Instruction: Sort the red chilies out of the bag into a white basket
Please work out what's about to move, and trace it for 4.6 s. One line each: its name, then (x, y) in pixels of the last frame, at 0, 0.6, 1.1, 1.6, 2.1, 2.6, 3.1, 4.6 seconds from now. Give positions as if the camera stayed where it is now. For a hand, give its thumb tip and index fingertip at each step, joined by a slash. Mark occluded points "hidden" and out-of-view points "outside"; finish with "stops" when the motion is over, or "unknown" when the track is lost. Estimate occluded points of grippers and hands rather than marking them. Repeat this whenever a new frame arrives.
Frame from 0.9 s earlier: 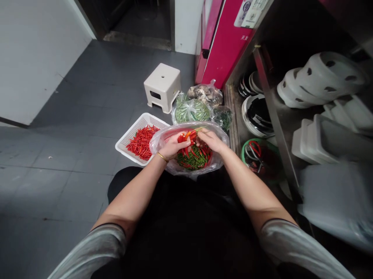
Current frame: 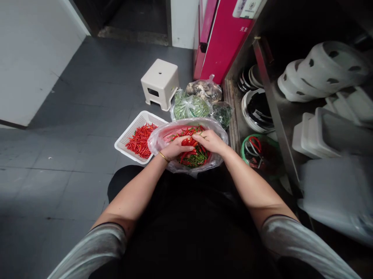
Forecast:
handful of red chilies: (187, 143) (184, 143) (175, 135) (186, 136) (178, 135) (182, 137) (175, 135) (180, 136)
left hand: (195, 150)/(198, 142) (192, 148)/(192, 145) (182, 143)/(181, 136) (196, 142)/(194, 139) (188, 141)/(185, 137) (194, 140)/(190, 136) (185, 135)/(182, 137) (190, 139)/(186, 135)
right hand: (190, 137)/(200, 146) (186, 129)/(181, 125) (188, 142)/(191, 144) (194, 130)/(195, 130) (196, 144)/(200, 143) (190, 146)/(190, 146) (188, 150)/(197, 154) (189, 147)/(189, 153)

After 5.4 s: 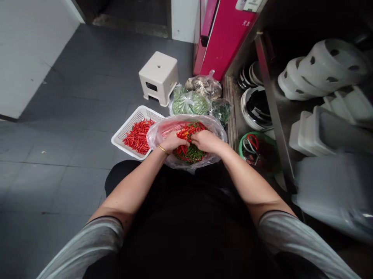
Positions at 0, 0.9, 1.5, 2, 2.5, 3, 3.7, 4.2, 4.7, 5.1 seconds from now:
clear plastic bag of chilies: (188, 143) (188, 143) (193, 145) (197, 146) (195, 151) (190, 141) stops
right hand: (193, 142)/(193, 144) (192, 141)/(193, 139) (214, 129)/(214, 125) (173, 142)/(170, 138) (195, 150)/(192, 148) (204, 133)/(204, 133) (192, 146)/(191, 147) (189, 155)/(188, 157) (197, 137)/(199, 136) (202, 137)/(204, 137)

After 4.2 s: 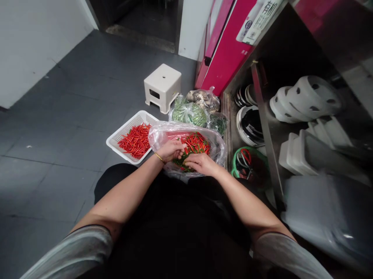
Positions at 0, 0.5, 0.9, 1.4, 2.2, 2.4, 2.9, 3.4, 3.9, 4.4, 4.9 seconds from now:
handful of red chilies: hidden (175, 144) (179, 147) (190, 151) (188, 147) (188, 146) (186, 143) (184, 148) (177, 147) (185, 149) (177, 150)
left hand: (190, 146)/(183, 148) (178, 136)/(183, 140) (184, 141)/(187, 140) (190, 154)/(192, 152) (188, 184)/(189, 181) (193, 164)/(188, 169) (189, 141)/(190, 142) (188, 151)/(187, 152) (184, 141)/(179, 143) (193, 150)/(194, 151) (186, 143)/(179, 147)
right hand: (187, 163)/(185, 166) (195, 146)/(197, 145) (200, 147)/(201, 147) (198, 148)/(200, 148) (200, 147)/(202, 148) (200, 145)/(200, 147) (190, 150)/(192, 153) (188, 140)/(194, 149) (195, 147)/(194, 143) (194, 144)/(197, 149) (191, 151)/(193, 152)

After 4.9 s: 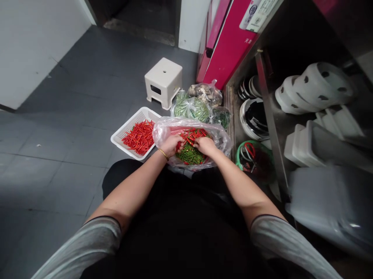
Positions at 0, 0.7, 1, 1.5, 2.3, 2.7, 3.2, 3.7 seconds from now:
handful of red chilies: (180, 145) (181, 137) (180, 132) (179, 134) (181, 137) (180, 136) (168, 130) (172, 139)
left hand: (189, 137)/(181, 142) (187, 129)/(183, 138) (190, 133)/(184, 135) (186, 131)/(185, 136) (192, 140)/(184, 142) (191, 138)/(184, 140) (180, 130)/(174, 133) (179, 131)/(178, 134)
right hand: (193, 145)/(195, 146) (188, 138)/(188, 145) (189, 137)/(192, 145) (195, 137)/(195, 147) (187, 132)/(191, 137) (186, 130)/(187, 133) (180, 141)/(183, 142) (187, 139)/(183, 137)

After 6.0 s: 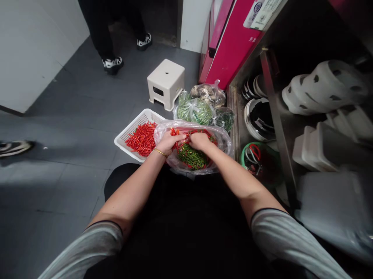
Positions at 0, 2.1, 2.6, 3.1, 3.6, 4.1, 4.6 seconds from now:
right hand: (189, 142)/(191, 142) (194, 131)/(194, 130) (190, 150)/(196, 155) (193, 137)/(193, 136) (192, 139)/(196, 145) (202, 140)/(202, 140) (200, 146)/(201, 145)

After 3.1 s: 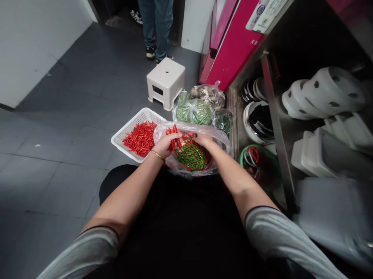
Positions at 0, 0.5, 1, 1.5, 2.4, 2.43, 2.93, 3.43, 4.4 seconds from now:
handful of red chilies: (173, 136) (178, 140) (174, 141) (177, 142) (179, 140) (178, 139) (184, 139) (180, 140) hidden
left hand: (184, 135)/(181, 136) (189, 140)/(185, 140) (182, 136)/(181, 138) (187, 140)/(184, 140) (190, 144)/(188, 142) (189, 142)/(188, 141) (194, 146)/(190, 138) (192, 140)/(189, 140) (121, 112)/(113, 107)
right hand: (192, 138)/(193, 137) (193, 141)/(196, 147) (203, 142)/(202, 141) (200, 147)/(200, 146) (199, 133)/(197, 141) (199, 133)/(197, 140) (194, 137)/(196, 140) (189, 149)/(193, 156) (206, 151)/(206, 154)

